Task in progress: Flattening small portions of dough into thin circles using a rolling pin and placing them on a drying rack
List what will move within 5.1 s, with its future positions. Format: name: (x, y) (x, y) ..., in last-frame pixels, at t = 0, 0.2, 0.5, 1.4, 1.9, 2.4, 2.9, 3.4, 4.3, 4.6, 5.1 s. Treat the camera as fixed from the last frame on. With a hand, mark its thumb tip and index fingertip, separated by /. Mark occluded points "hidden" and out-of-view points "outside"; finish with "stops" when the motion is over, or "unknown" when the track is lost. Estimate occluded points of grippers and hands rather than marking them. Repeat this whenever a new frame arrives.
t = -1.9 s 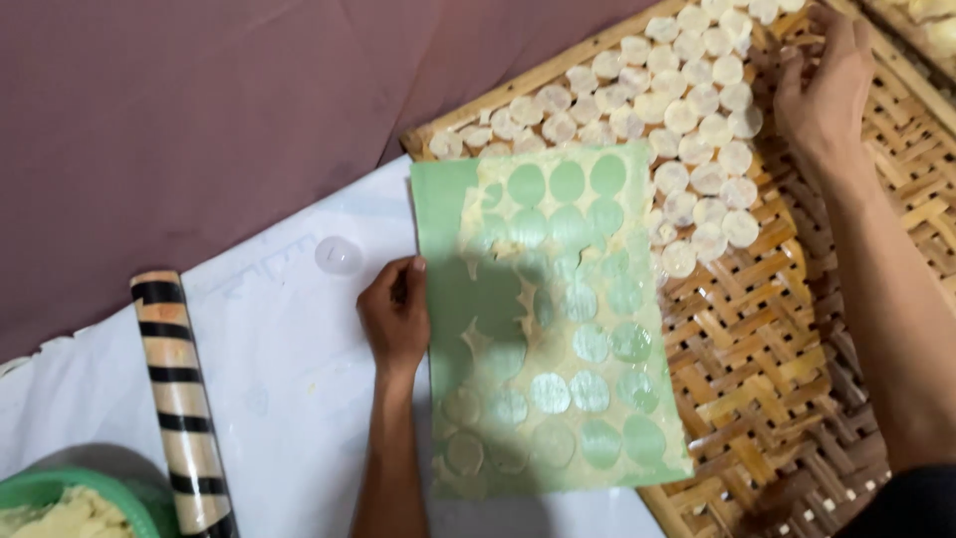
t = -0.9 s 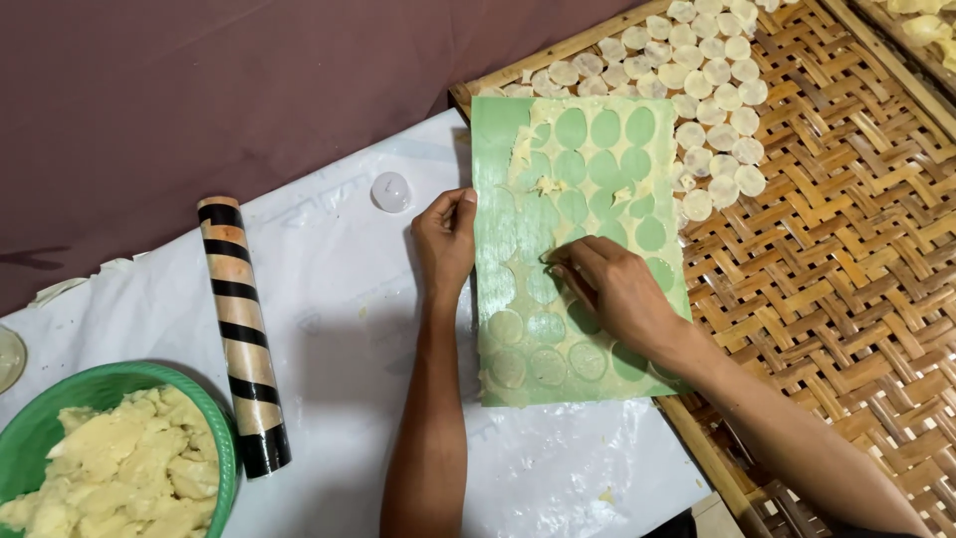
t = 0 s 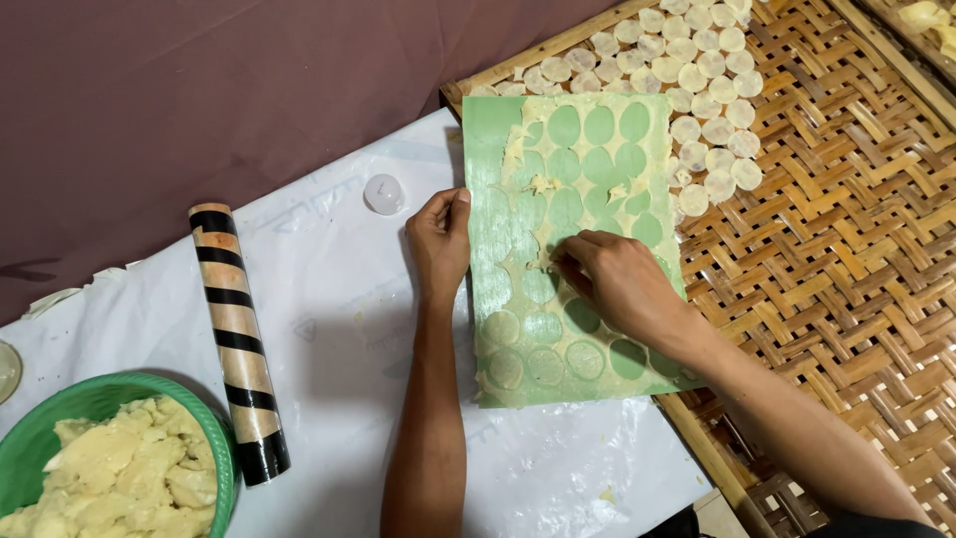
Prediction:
green plastic sheet: (575, 250) (577, 251) (575, 249) (571, 253) (574, 253) (569, 255) (565, 266) (572, 265) (586, 253) (585, 245) (583, 243)
thin dough circle: (539, 284) (539, 284) (539, 284) (572, 277) (613, 263) (650, 242) (721, 128) (746, 35) (752, 28) hidden hidden
right hand: (575, 273)/(571, 263) (577, 273)/(573, 262) (581, 275)/(576, 261) (582, 270)/(576, 248) (645, 261)/(636, 256) (666, 233)/(666, 226) (740, 124)/(737, 123) (757, 25)/(767, 17) (744, 52)/(757, 30) (571, 286)/(563, 274) (510, 329)/(515, 321)

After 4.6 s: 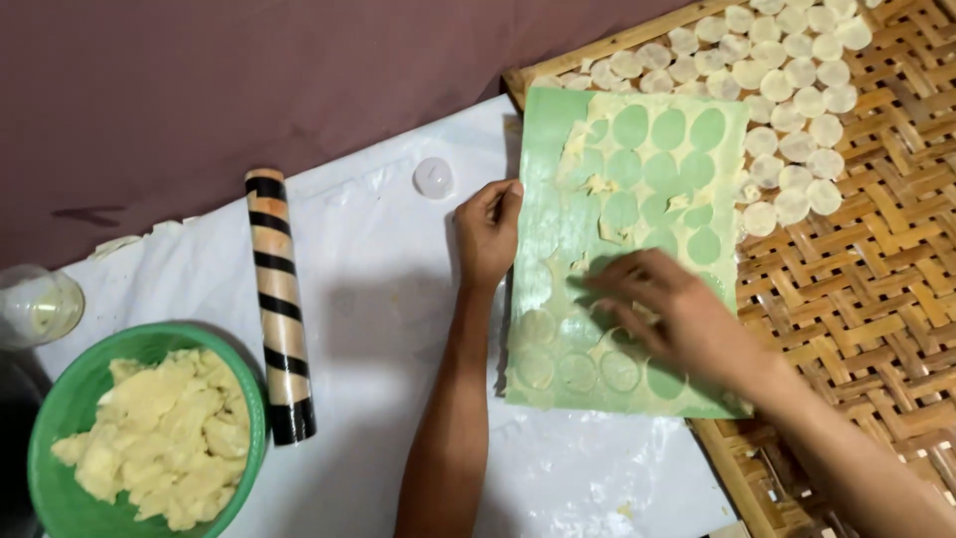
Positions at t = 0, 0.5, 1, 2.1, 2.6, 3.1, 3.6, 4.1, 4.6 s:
green plastic sheet: (630, 251) (629, 249) (632, 263) (620, 271) (623, 252) (625, 254) (625, 256) (614, 262) (623, 293)
thin dough circle: (536, 327) (530, 331) (670, 261) (852, 65) hidden hidden hidden hidden hidden
thin dough circle: (618, 372) (618, 372) (618, 372) (618, 372) (618, 372) (618, 372) (627, 381) (795, 169) (881, 41)
right hand: (610, 293)/(603, 280) (541, 328)/(547, 321) (691, 265)/(687, 250) (893, 28)/(909, 11) (698, 339)/(678, 316) (629, 379)/(635, 367) (639, 387)/(638, 375) (801, 236)/(790, 230) (908, 40)/(902, 51)

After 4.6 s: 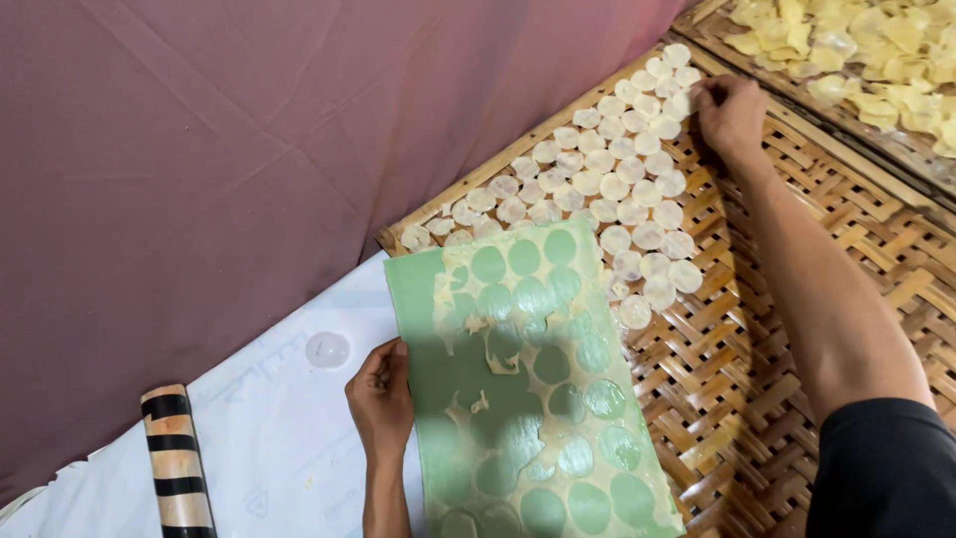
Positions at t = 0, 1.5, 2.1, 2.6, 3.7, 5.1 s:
green plastic sheet: (523, 392) (515, 350) (521, 351) (517, 360) (519, 369) (534, 354)
thin dough circle: (683, 103) hidden hidden hidden (691, 75) (691, 75)
thin dough circle: (499, 520) (499, 520) (496, 513) (620, 290) (710, 60) hidden
left hand: (405, 312)/(408, 300) (392, 323)/(405, 318) (393, 324)/(404, 315) (398, 323)/(406, 313) (397, 327)/(398, 319) (422, 319)/(425, 304)
right hand: (700, 101)/(702, 108) (519, 502)/(515, 489) (515, 511)/(510, 499) (633, 289)/(633, 279) (728, 59)/(732, 42) (487, 510)/(494, 494)

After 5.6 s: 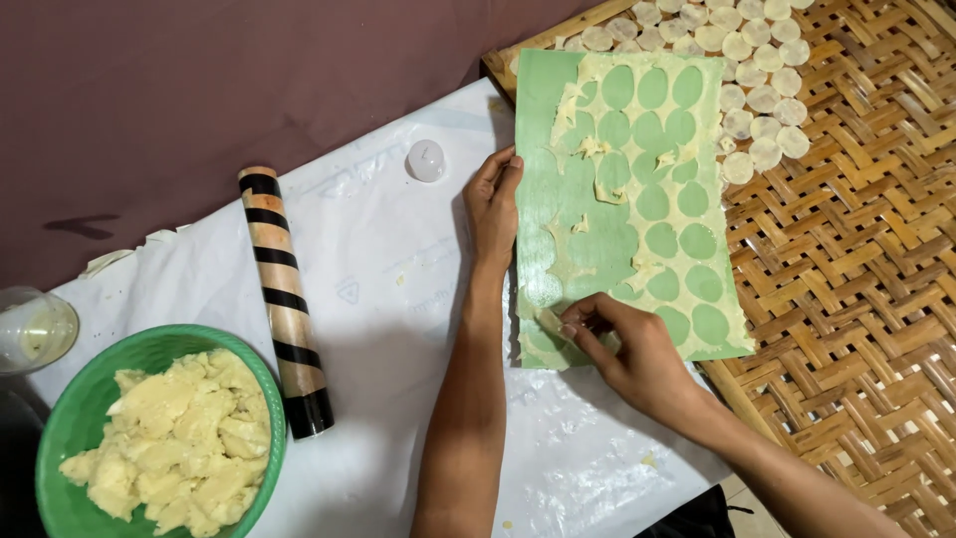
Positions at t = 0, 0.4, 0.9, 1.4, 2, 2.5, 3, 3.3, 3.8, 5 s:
green plastic sheet: (624, 209) (604, 216) (614, 219) (621, 211) (602, 230) (473, 429) (416, 369) (455, 297) (438, 294) (438, 294)
small translucent plastic cutter cup: (426, 160) (426, 160) (426, 160) (426, 160) (426, 160) (426, 160) (449, 165) (587, 276) (589, 362) (520, 358)
thin dough circle: (551, 321) (709, 183) (773, 44) (782, 26) hidden hidden hidden hidden hidden hidden
left hand: (518, 160)/(522, 147) (499, 165)/(501, 148) (499, 168)/(504, 156) (505, 167)/(511, 155) (482, 178)/(487, 162) (339, 419)/(337, 393) (285, 368)/(275, 345) (372, 383)/(338, 354) (384, 461)/(383, 441) (466, 440)/(424, 433)
right hand: (571, 334)/(569, 321) (741, 191)/(737, 175) (793, 42)/(799, 32) (797, 17)/(800, 17) (791, 94)/(786, 89) (487, 155)/(467, 123) (446, 181)/(441, 127) (586, 292)/(576, 231) (587, 389)/(590, 330) (508, 361)/(521, 333)

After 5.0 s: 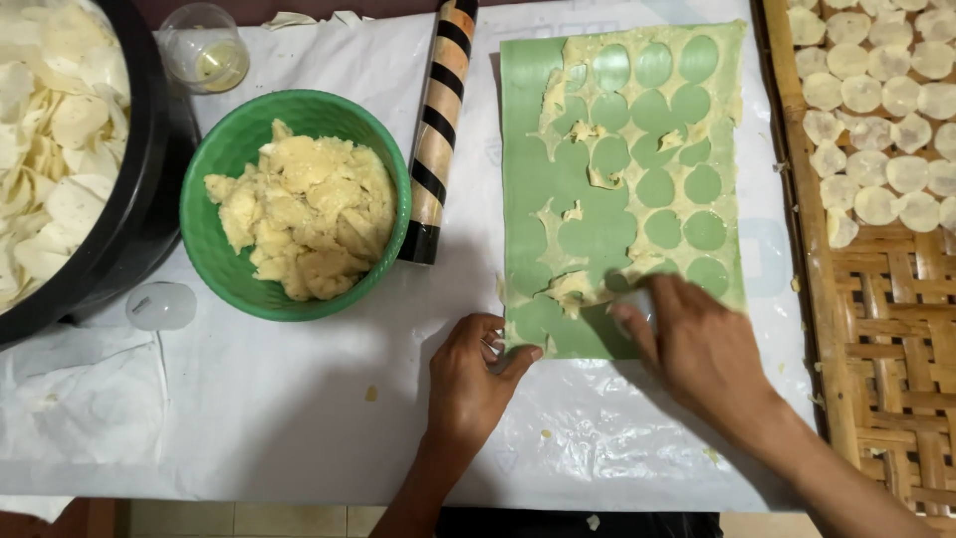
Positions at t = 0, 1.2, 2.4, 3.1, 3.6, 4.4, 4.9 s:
green plastic sheet: (623, 194) (623, 194) (644, 201) (639, 233) (622, 229) stops
small translucent plastic cutter cup: (636, 309) (612, 345) (714, 220) (731, 231) (653, 271) (638, 139) (579, 104)
leftover dough scraps: (633, 209) (633, 209) (655, 221) (661, 246) (630, 223) (615, 240) (619, 244)
left hand: (536, 356)/(501, 330) (563, 276)/(574, 255) (555, 361)/(554, 357) (532, 382)/(532, 378) (526, 379)/(521, 381) (521, 377)/(523, 371) (520, 376)/(515, 374)
right hand: (621, 306)/(645, 288) (588, 355)/(627, 322) (688, 224)/(718, 219) (704, 226)/(748, 227) (640, 290)/(653, 240) (624, 150)/(641, 126) (562, 119)/(587, 95)

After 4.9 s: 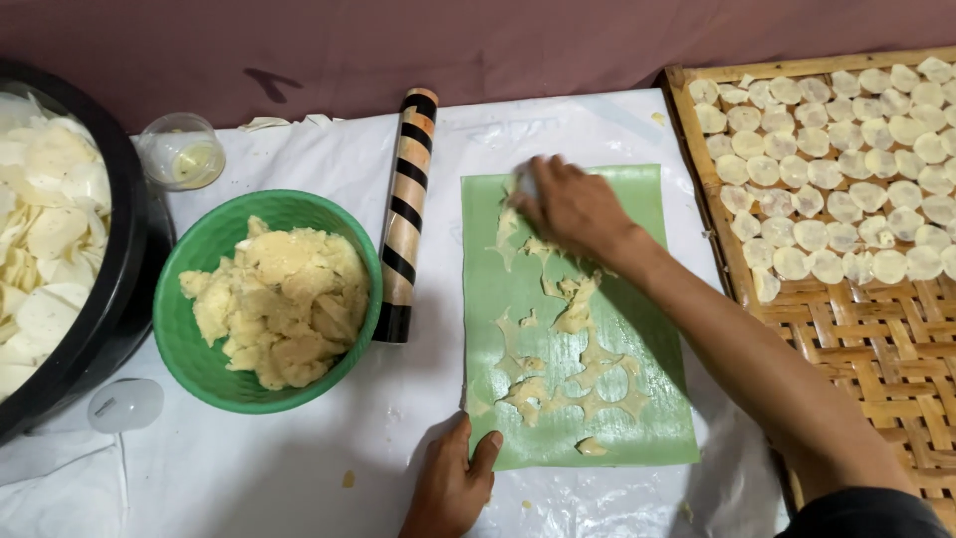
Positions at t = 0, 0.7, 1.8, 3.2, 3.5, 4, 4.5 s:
small translucent plastic cutter cup: (526, 184) (629, 237) (557, 308) (600, 356) (616, 385) (569, 350) (737, 283)
leftover dough scraps: (574, 306) (599, 306) (543, 360) (563, 332) (567, 338) (561, 316) (571, 326)
left hand: (494, 442)/(489, 441) (495, 423)/(503, 423) (487, 400)/(471, 383) (520, 375)/(522, 362) (518, 377)/(522, 362) (518, 365)/(511, 363) (521, 334)/(524, 326)
right hand: (512, 197)/(532, 175) (609, 245)/(627, 228) (553, 328)/(557, 295) (592, 368)/(606, 323) (598, 403)/(617, 360) (547, 361)/(581, 336) (722, 290)/(755, 268)

